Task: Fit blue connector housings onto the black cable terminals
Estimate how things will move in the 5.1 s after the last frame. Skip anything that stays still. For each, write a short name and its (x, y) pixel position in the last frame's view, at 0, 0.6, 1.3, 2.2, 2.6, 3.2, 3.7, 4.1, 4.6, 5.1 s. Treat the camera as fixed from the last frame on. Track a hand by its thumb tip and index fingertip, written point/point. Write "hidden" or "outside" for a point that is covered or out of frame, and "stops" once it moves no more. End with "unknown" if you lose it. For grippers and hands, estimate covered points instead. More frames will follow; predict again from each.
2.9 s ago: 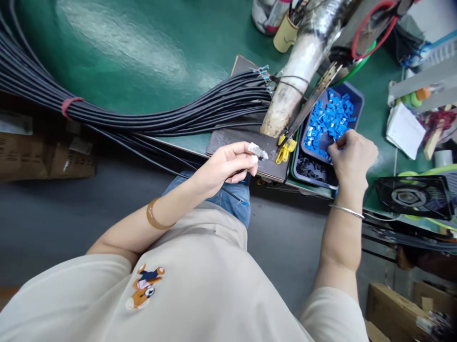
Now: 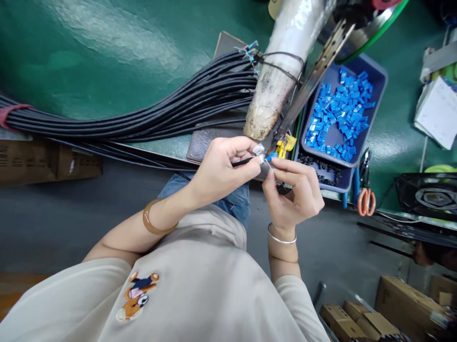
black cable with terminal: (241, 161) (245, 165) (238, 173) (242, 162) (245, 160) (242, 161) (241, 167) (233, 234) (236, 181) (235, 179)
blue connector housing: (271, 157) (268, 167) (269, 170) (271, 159) (269, 161) (270, 159) (267, 167) (240, 243) (254, 173) (269, 175)
thin silver solder wire: (268, 164) (273, 170) hidden (268, 164) (268, 168) (267, 163) (288, 171) (308, 179) (260, 184) (270, 181)
left hand: (259, 161)/(258, 166) (257, 173)/(252, 175) (259, 176)/(252, 181) (259, 162)/(257, 166) (259, 166)/(257, 168) (261, 163)/(260, 168) (259, 173)/(255, 175) (227, 231)/(217, 245) (248, 189)/(240, 189) (255, 183)/(254, 186)
right hand: (270, 171)/(270, 177) (274, 174)/(273, 175) (278, 176)/(280, 173) (269, 172)/(270, 175) (268, 176)/(269, 180) (268, 171)/(269, 173) (269, 178)/(270, 182) (318, 207)/(324, 213) (272, 186)/(275, 171) (273, 183)/(277, 175)

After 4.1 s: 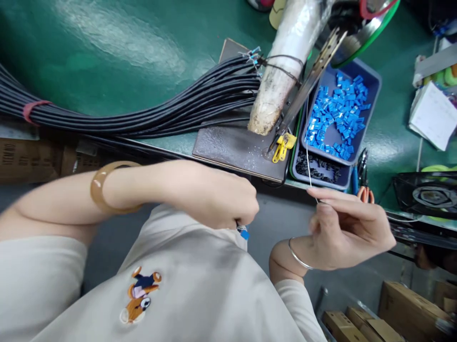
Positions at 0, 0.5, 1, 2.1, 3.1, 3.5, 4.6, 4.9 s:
black cable with terminal: (237, 225) (240, 176) (238, 174) (235, 175) (241, 160) (244, 153) stops
blue connector housing: (244, 234) (257, 168) (271, 170) (270, 165) (268, 159) (273, 151) (269, 153) (273, 151)
thin silver solder wire: (308, 171) (263, 178) (272, 175) hidden (267, 166) (271, 160) stops
left hand: (231, 222)/(222, 235) (251, 182)/(243, 183) (258, 177)/(257, 180) (257, 174)/(252, 180) (262, 164)/(255, 170) (265, 157)/(260, 161) stops
right hand: (318, 197)/(323, 202) (274, 179)/(277, 166) (275, 177)/(278, 170) (264, 172)/(264, 174) (269, 176)/(271, 177) (274, 170)/(275, 173) (272, 170)/(273, 172) (273, 167)/(272, 168)

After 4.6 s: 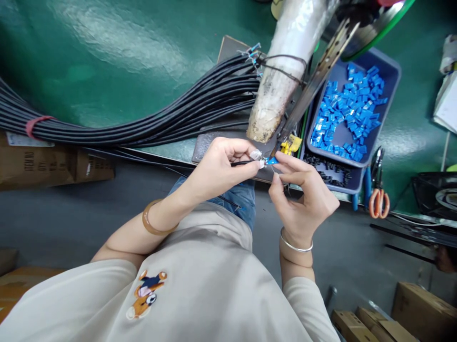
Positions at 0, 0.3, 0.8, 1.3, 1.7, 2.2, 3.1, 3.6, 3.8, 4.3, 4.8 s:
black cable with terminal: (243, 162) (244, 160) (243, 170) (242, 177) (240, 175) (245, 164) (247, 166) (247, 165) (247, 165) (235, 210) (221, 189)
blue connector housing: (271, 161) (275, 159) (273, 170) (277, 172) (272, 173) (274, 161) (273, 163) (272, 164) (272, 165) (254, 218) (246, 197)
thin silver solder wire: (271, 168) (272, 165) hidden hidden hidden (273, 167) (272, 170) (272, 172) (272, 170) (313, 160) (353, 150)
left hand: (266, 166)/(258, 169) (266, 164)/(261, 168) (263, 174)/(254, 179) (259, 181)/(256, 187) (260, 175)/(257, 181) (263, 164)/(260, 169) (266, 168)/(260, 170) (266, 168)/(258, 171) (267, 168)/(259, 171) (244, 216)/(251, 221) (227, 137)/(237, 135)
right hand: (275, 178)/(275, 182) (276, 175)/(274, 177) (277, 177)/(275, 179) (267, 183)/(269, 185) (313, 190)/(332, 180) (275, 177)/(276, 180) (274, 175)/(275, 179) (273, 178)/(273, 184) (272, 178)/(272, 183) (351, 181)/(357, 188) (365, 194)/(363, 201)

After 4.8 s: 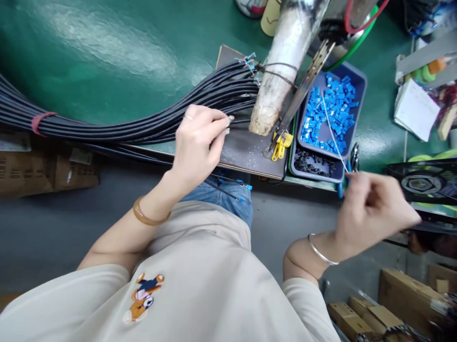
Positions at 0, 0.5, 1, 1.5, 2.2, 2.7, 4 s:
thin silver solder wire: (336, 143) (332, 149) (326, 153) (331, 151) (322, 154) (278, 158) (275, 158)
black cable with terminal: (239, 118) (241, 213) (247, 167) (235, 194) (245, 163) (252, 164) (245, 171)
left hand: (230, 133)/(239, 131) (249, 223)/(250, 231) (256, 172)/(250, 173) (246, 211)/(245, 219) (257, 169)/(252, 164) (261, 172)/(258, 170) (261, 175)/(256, 177)
right hand: (348, 177)/(346, 184) (326, 164)/(324, 163) (327, 168)/(327, 166) (330, 166)/(327, 164) (324, 164)/(323, 163) (278, 169)/(275, 165) (267, 169)/(264, 171)

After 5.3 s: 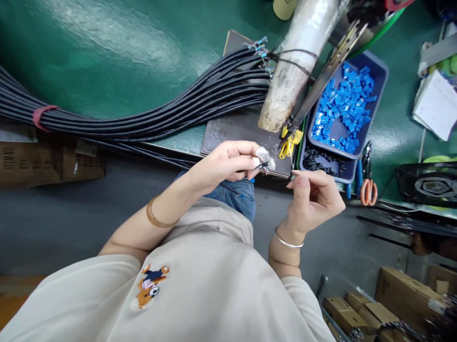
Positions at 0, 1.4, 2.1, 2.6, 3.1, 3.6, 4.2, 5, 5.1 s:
thin silver solder wire: (292, 161) (301, 165) (286, 160) (279, 156) (279, 155) (278, 155) (326, 157) (348, 118) (350, 118)
black cable with terminal: (256, 167) (267, 188) (253, 170) (257, 172) (259, 172) (257, 181) (245, 173) (253, 157) (252, 157)
left hand: (265, 165)/(261, 169) (259, 193)/(268, 197) (262, 172)/(254, 171) (267, 175)/(255, 174) (263, 175)/(256, 178) (265, 189)/(253, 189) (265, 173)/(265, 178) (267, 163)/(257, 164) (267, 164)/(260, 164)
right hand: (300, 175)/(293, 175) (310, 171)/(307, 172) (279, 174)/(274, 175) (269, 172)/(268, 171) (266, 175)/(266, 174) (262, 182)/(265, 183) (326, 186)/(328, 183) (340, 134)/(347, 137) (347, 133)/(355, 136)

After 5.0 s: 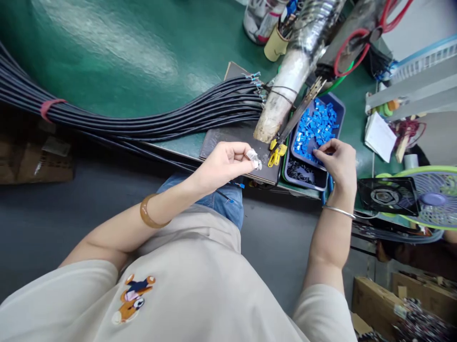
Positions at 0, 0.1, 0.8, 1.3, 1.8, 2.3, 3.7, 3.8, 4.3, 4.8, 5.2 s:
thin silver solder wire: (319, 139) (321, 138) (275, 169) (280, 166) (270, 164) (268, 163) hidden hidden (268, 161) hidden hidden
blue connector housing: hidden hidden (275, 167) (275, 161) (269, 157) (271, 156) (269, 160) (268, 161) (271, 158) (269, 161) (269, 162)
left hand: (260, 167)/(252, 167) (260, 168)/(254, 168) (262, 170)/(255, 172) (261, 166)/(257, 170) (263, 162)/(264, 165) (262, 159)/(266, 163) (259, 165)/(258, 169) (259, 165)/(259, 170) (261, 163)/(264, 167) (260, 164)/(260, 168) (259, 167)/(260, 170)
right hand: (314, 151)/(319, 154) (319, 150)/(325, 153) (276, 176)/(278, 175) (282, 172)/(281, 172) (270, 171)/(271, 174) (268, 169)/(270, 172) (270, 167)/(271, 167) (270, 168)/(270, 166) (271, 167)/(272, 167) (270, 168)/(271, 168) (270, 168)/(270, 171)

